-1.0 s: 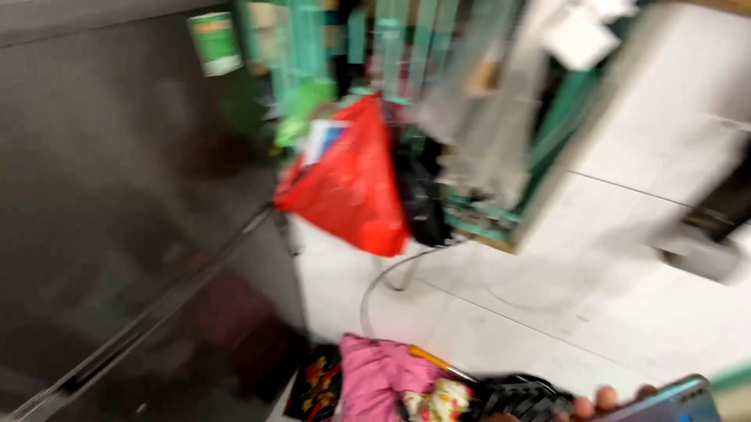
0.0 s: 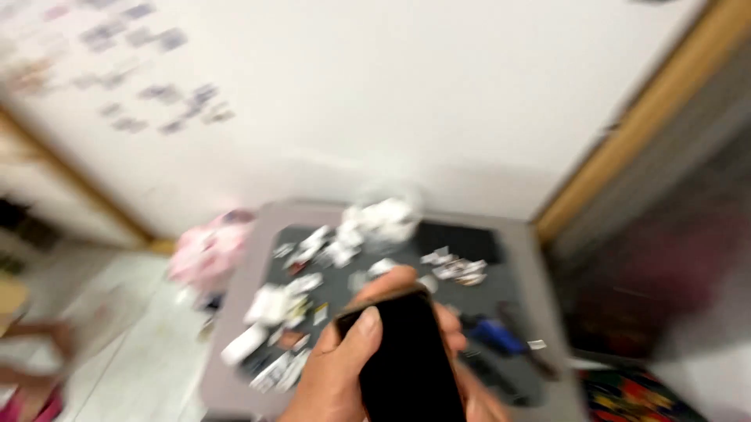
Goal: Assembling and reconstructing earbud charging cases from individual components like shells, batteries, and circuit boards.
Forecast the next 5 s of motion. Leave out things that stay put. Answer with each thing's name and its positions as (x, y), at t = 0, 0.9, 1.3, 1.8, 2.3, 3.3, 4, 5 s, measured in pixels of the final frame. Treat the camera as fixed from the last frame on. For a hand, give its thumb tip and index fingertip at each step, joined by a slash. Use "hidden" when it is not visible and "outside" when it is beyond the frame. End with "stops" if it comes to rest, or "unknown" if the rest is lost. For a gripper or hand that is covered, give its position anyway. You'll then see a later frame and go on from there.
smartphone with lit screen: (401, 361) (295, 385) (303, 375) (309, 399) (323, 399) (325, 395) (330, 395) (355, 369)
left hand: (375, 317)/(408, 279) (274, 418)/(280, 335) (275, 369)/(267, 320) (296, 357)/(310, 353) (331, 351)/(321, 368) (323, 364)/(331, 339) (331, 381)/(315, 317) outside/(349, 359)
right hand: (424, 340)/(385, 282) (334, 366)/(278, 379) (333, 369)/(280, 371) (341, 376)/(285, 385) (350, 378)/(301, 385) (352, 375)/(305, 388) (358, 376)/(310, 379) (385, 356)/(348, 346)

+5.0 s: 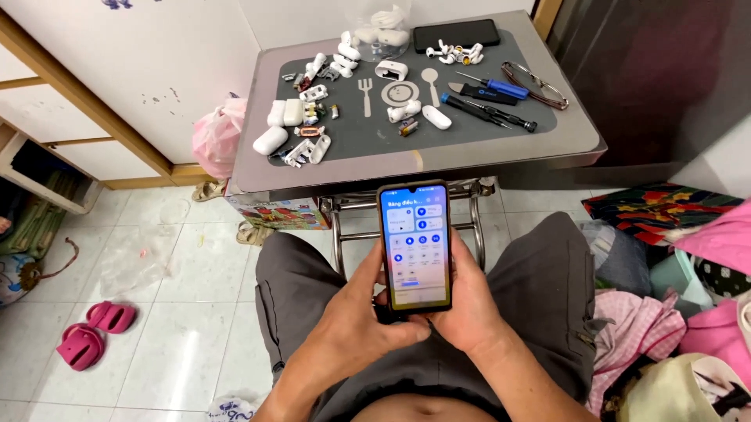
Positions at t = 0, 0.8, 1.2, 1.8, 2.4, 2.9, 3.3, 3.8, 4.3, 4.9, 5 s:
smartphone with lit screen: (415, 247) (405, 247) (405, 241) (391, 236) (371, 235) (365, 237) (360, 236) (302, 224) (276, 216) (316, 230) (320, 233)
left hand: (419, 329)/(405, 238) (409, 255)/(401, 247) (393, 296)/(381, 243) (393, 293)/(380, 239) (369, 270)/(340, 222) (381, 234)/(339, 199) (361, 250)/(328, 215) (325, 266)/(291, 232) (292, 257)/(239, 213) (335, 250)/(277, 223) (316, 227)/(267, 207)
right hand: (448, 227)/(399, 232) (439, 229)/(392, 239) (442, 222)/(382, 235) (432, 218)/(374, 230) (404, 217)/(357, 234) (402, 218)/(363, 239) (395, 222)/(355, 237) (343, 234)/(308, 237) (353, 251)/(338, 250) (337, 199)/(292, 213) (343, 199)/(296, 212)

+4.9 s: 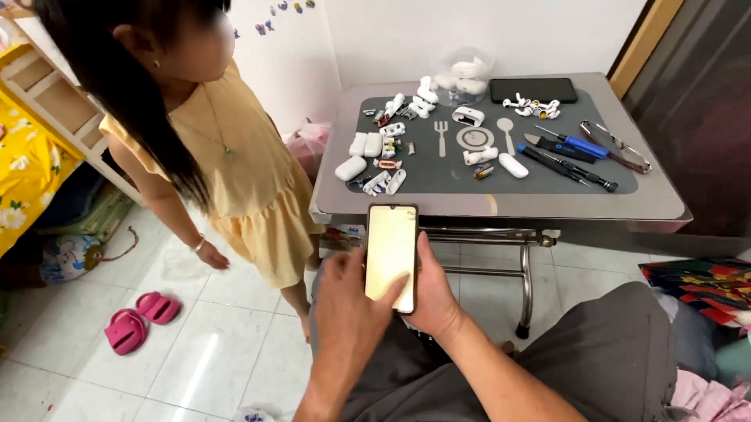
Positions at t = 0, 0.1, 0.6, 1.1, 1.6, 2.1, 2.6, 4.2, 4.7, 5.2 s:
smartphone with lit screen: (392, 257) (395, 261) (401, 272) (423, 254) (420, 263) (421, 239) (454, 196) (339, 128) (358, 103) (385, 66)
left hand: (409, 279)/(356, 245) (397, 255)/(350, 229) (415, 230)/(359, 202) (411, 302)/(362, 242) (391, 279)/(367, 245) (385, 277)/(383, 250) (406, 238)/(420, 222) (302, 170)/(320, 169) (387, 74)/(387, 71) (395, 72)/(393, 83)
right hand: (418, 230)/(369, 238) (424, 232)/(373, 237) (430, 241)/(385, 246) (459, 229)/(388, 229) (455, 235)/(388, 240) (455, 215)/(395, 213) (482, 180)/(417, 180) unknown

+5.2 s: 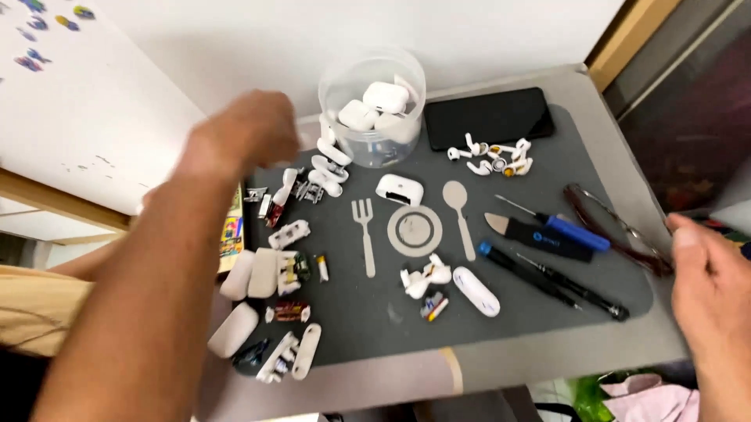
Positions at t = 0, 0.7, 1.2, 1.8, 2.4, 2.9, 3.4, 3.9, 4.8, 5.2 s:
white oval case lid with blue marks: (476, 292) (476, 292) (476, 292) (476, 292) (476, 292) (476, 292) (487, 296) (491, 291) (498, 286) (498, 287)
white two-lobed earbud holder insert: hidden (500, 225) (333, 194) (329, 220) stops
left hand: (276, 143)/(278, 161) (431, 222)/(443, 219) (310, 204)/(305, 208) (317, 208)/(312, 193) (372, 221)/(355, 196) (425, 308)/(424, 298) (405, 311)/(415, 272) (406, 316)/(413, 277) (404, 322)/(432, 308) (419, 310)/(422, 303)
right hand: (687, 237)/(672, 217) (742, 239)/(686, 222) (739, 242)/(688, 227) (713, 233)/(676, 226) (730, 234)/(694, 231) (488, 330)/(506, 292) (497, 310)/(499, 282) (498, 307)/(502, 281) (503, 302)/(509, 277) (501, 301)/(508, 276)

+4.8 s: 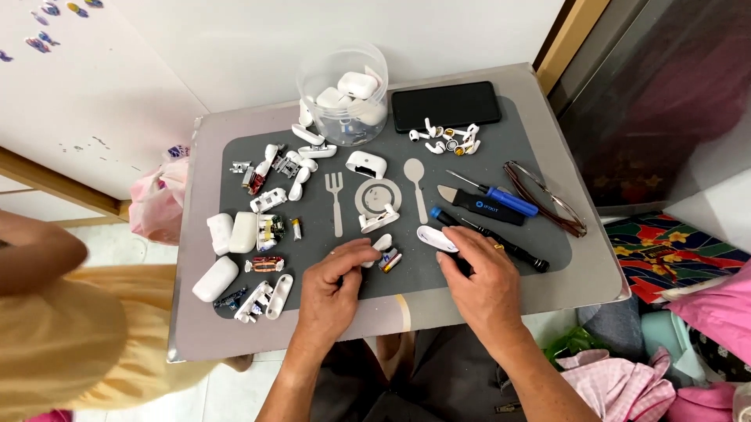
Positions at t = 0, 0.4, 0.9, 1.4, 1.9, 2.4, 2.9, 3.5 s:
narrow white case shell: (380, 245) (380, 246) (373, 244) (378, 241) (384, 240) (408, 225) stops
left hand: (355, 264)/(377, 250) (370, 257)/(372, 250) (366, 260)/(359, 238) (370, 260)/(373, 254) (374, 257)/(377, 249) (367, 258)/(365, 243) (377, 278)/(371, 257) (376, 278)/(375, 267)
right hand: (440, 251)/(443, 228) (439, 250)/(442, 227) (446, 253)/(447, 232) (442, 256)/(445, 236) (438, 257)/(441, 236) (440, 255)/(443, 229) (437, 257)/(441, 228) (429, 256)/(429, 237)

